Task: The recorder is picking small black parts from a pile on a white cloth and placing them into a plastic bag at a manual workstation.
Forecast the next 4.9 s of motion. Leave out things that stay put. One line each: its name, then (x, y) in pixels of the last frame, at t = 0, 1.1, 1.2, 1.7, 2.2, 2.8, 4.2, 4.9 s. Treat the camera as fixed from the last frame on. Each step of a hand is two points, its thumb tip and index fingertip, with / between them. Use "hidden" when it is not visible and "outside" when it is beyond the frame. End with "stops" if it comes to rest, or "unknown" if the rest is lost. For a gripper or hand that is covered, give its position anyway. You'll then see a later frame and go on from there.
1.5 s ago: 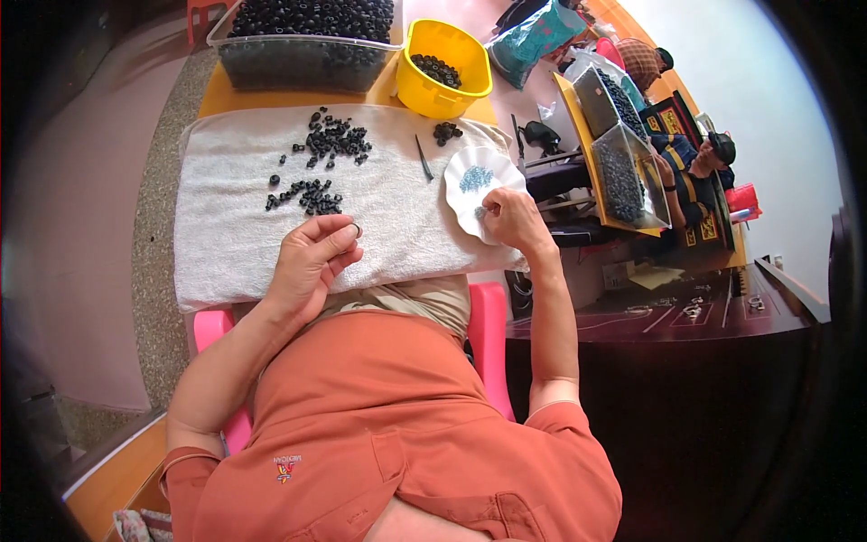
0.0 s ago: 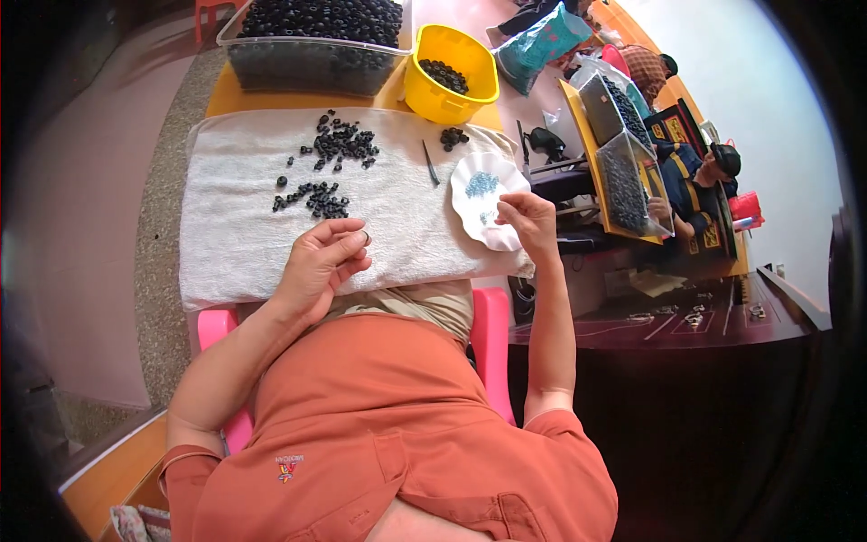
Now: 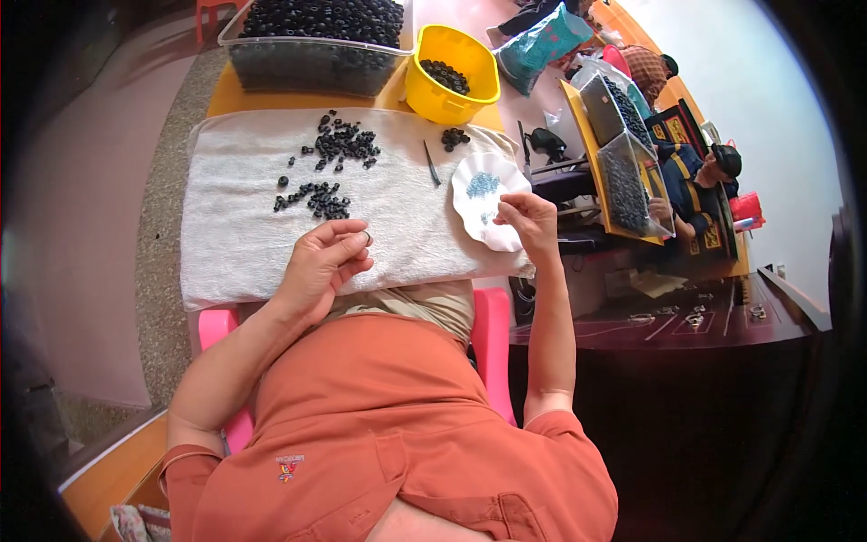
black round plastic cap: (367, 240) (389, 250) (379, 239) (374, 234) (375, 233) (363, 221) (362, 222) (354, 221)
small black plastic insert: hidden hidden hidden hidden hidden (372, 211) (363, 219) (355, 216)
left hand: (361, 236)/(363, 228) (381, 250)/(383, 247) (372, 241)/(375, 235) (363, 232)/(362, 225) (364, 230)/(362, 224) (354, 224)/(354, 220) (356, 227)/(356, 221) (348, 220)/(346, 216)
right hand: (499, 205)/(498, 203) (395, 265)/(396, 256) (377, 256)/(377, 241) (360, 184)/(357, 177) (348, 191)/(350, 187) (375, 198)/(372, 195) (368, 215)/(362, 223) (364, 217)/(355, 214)

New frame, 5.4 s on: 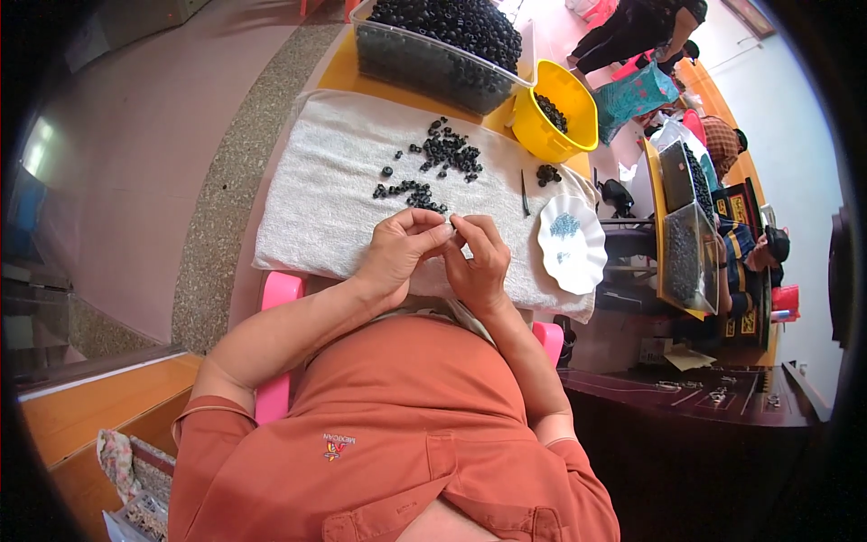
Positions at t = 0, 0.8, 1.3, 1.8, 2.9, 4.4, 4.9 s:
black round plastic cap: (451, 228) (458, 228) (495, 204) hidden hidden hidden hidden
black round plastic cap: (386, 171) (386, 171) (386, 171) (386, 171) (386, 171) (460, 248) (458, 242)
small black plastic insert: (452, 225) (458, 228) (495, 204) hidden hidden hidden hidden
left hand: (444, 227)/(442, 222) (446, 224)/(452, 222) (444, 224)/(449, 224) (453, 234)/(455, 231) (456, 241)/(459, 235) (452, 240)/(453, 231) (442, 234)/(448, 229)
right hand: (450, 238)/(455, 215) (452, 234)/(460, 216) (486, 209)/(501, 192) (584, 121)/(600, 109) (426, 171)/(415, 161) (448, 264)/(455, 248) (454, 254)/(460, 236)

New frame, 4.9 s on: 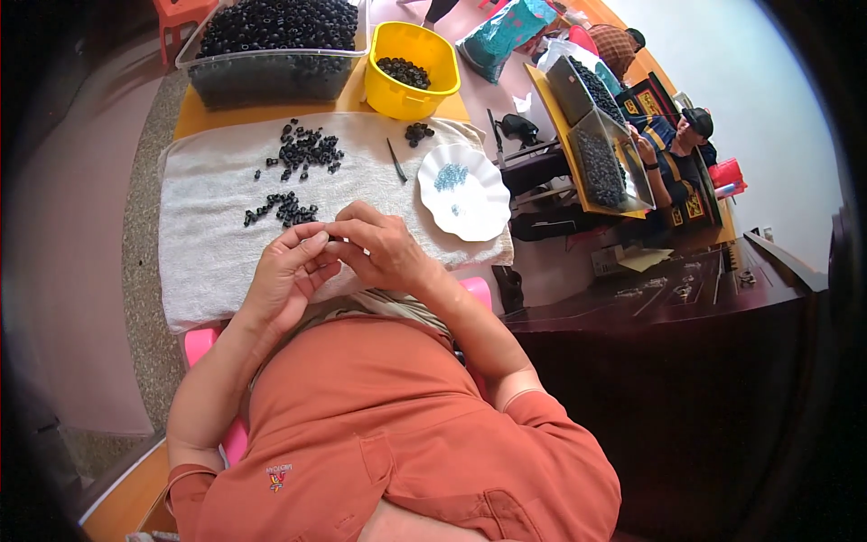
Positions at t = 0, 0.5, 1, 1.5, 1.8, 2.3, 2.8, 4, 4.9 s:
black round plastic cap: (331, 238) (329, 234) (339, 243) (348, 251) (344, 247) (329, 240) (292, 209) (303, 216) (311, 218)
tiny light blue piece: hidden hidden hidden (382, 242) (361, 239) hidden hidden hidden hidden
left hand: (316, 235)/(323, 228) (319, 234)/(322, 227) (329, 242)/(332, 234) (341, 246)/(344, 239) (347, 248)/(351, 243) (326, 234)/(331, 230) (283, 208)/(287, 202) (297, 215)/(299, 209) (305, 218)/(306, 214)
right hand: (333, 250)/(331, 231) (446, 215)/(445, 203) (474, 210)/(471, 207) (390, 245)/(387, 237) (365, 249)/(364, 243) (343, 250)/(339, 234) (329, 212)/(318, 202) (339, 202)/(331, 196) (344, 207)/(338, 195)

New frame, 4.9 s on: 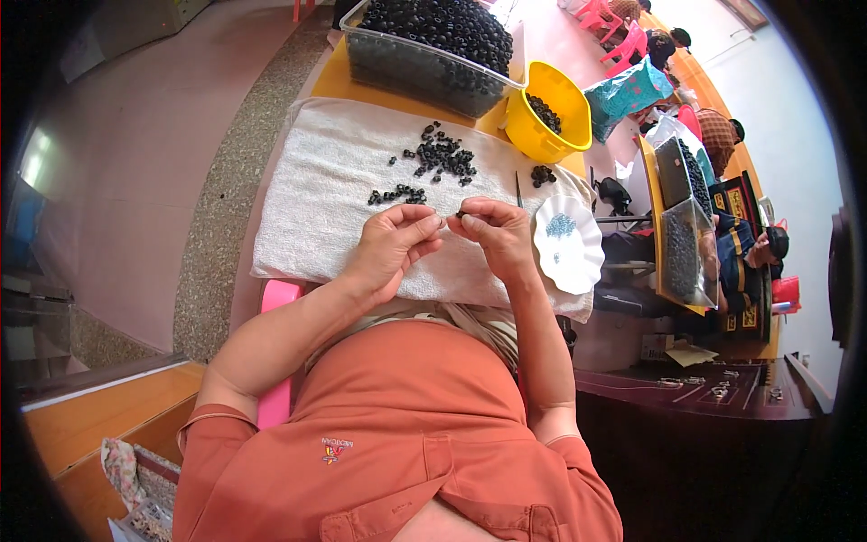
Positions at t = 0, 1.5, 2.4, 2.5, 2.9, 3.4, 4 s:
small black plastic insert: (459, 215) (444, 220) (436, 213) (437, 214) (443, 222) (439, 221) (450, 215)
left hand: (432, 218)/(432, 215) (435, 222)/(436, 218) (434, 223)/(431, 218) (436, 223)/(434, 217) (433, 224)/(439, 220) (427, 222)/(432, 219) (442, 235)/(440, 223)
right hand: (466, 221)/(464, 208) (440, 242)/(442, 215) (429, 238)/(439, 212) (432, 235)/(442, 212) (442, 232)/(448, 214) (434, 233)/(442, 213) (445, 225)/(453, 201)

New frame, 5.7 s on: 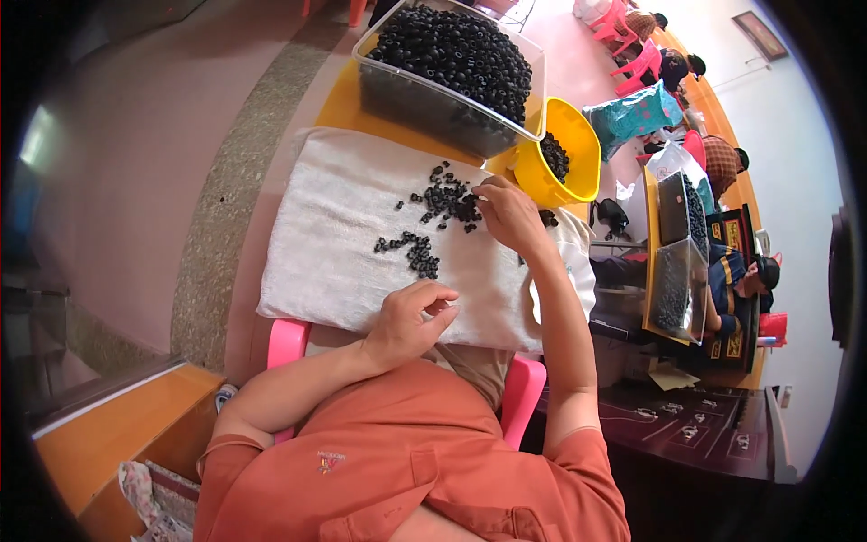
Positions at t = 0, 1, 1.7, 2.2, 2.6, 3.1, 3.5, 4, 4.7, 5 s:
black round plastic cap: hidden hidden (454, 233) (447, 284) (445, 294) (445, 303) (446, 302) (450, 308) stops
left hand: (453, 310)/(452, 299) (457, 307)/(456, 296) (439, 273)/(440, 265) (437, 281)/(443, 276) (438, 287)/(437, 280) (440, 301)/(436, 288) (442, 301)/(441, 293) (446, 311)/(446, 301) stops
right hand: (487, 204)/(479, 192) (453, 175)/(442, 171) (453, 244)/(455, 230) (440, 297)/(447, 280) (438, 304)/(443, 285) (437, 316)/(449, 301) (513, 296)/(519, 290) (560, 280)/(559, 272) (562, 287)/(563, 279) (557, 291)/(559, 286)

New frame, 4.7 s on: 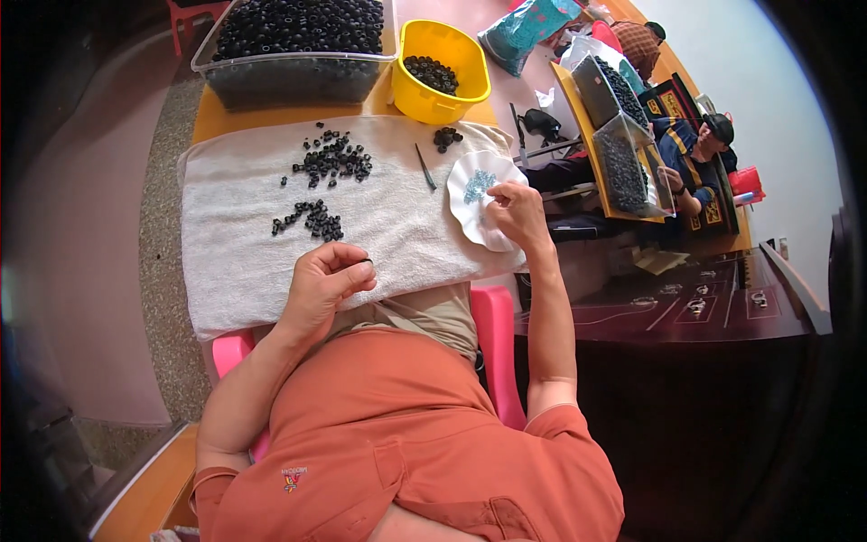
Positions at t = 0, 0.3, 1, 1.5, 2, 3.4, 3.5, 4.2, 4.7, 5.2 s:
black round plastic cap: (368, 263) (370, 262) (388, 284) (384, 275) (370, 251) hidden hidden (362, 241) (367, 251) (365, 244)
tiny light blue piece: (488, 194) (485, 198) (392, 282) (389, 273) hidden hidden hidden hidden hidden hidden
left hand: (366, 265)/(363, 257) (365, 266)/(365, 258) (383, 288)/(384, 275) (377, 278)/(374, 266) (363, 252)/(359, 243) (352, 244)/(350, 238) (352, 244)/(350, 239) (352, 244)/(352, 237) (362, 253)/(359, 244) (357, 250)/(351, 240)
right hand: (494, 201)/(492, 192) (487, 206)/(488, 199) (400, 295)/(401, 282) (393, 283)/(394, 271) (377, 229)/(371, 219) (365, 214)/(352, 200) (365, 215)/(352, 201) (371, 234)/(363, 231) (375, 246)/(371, 243) (369, 239)/(359, 246)

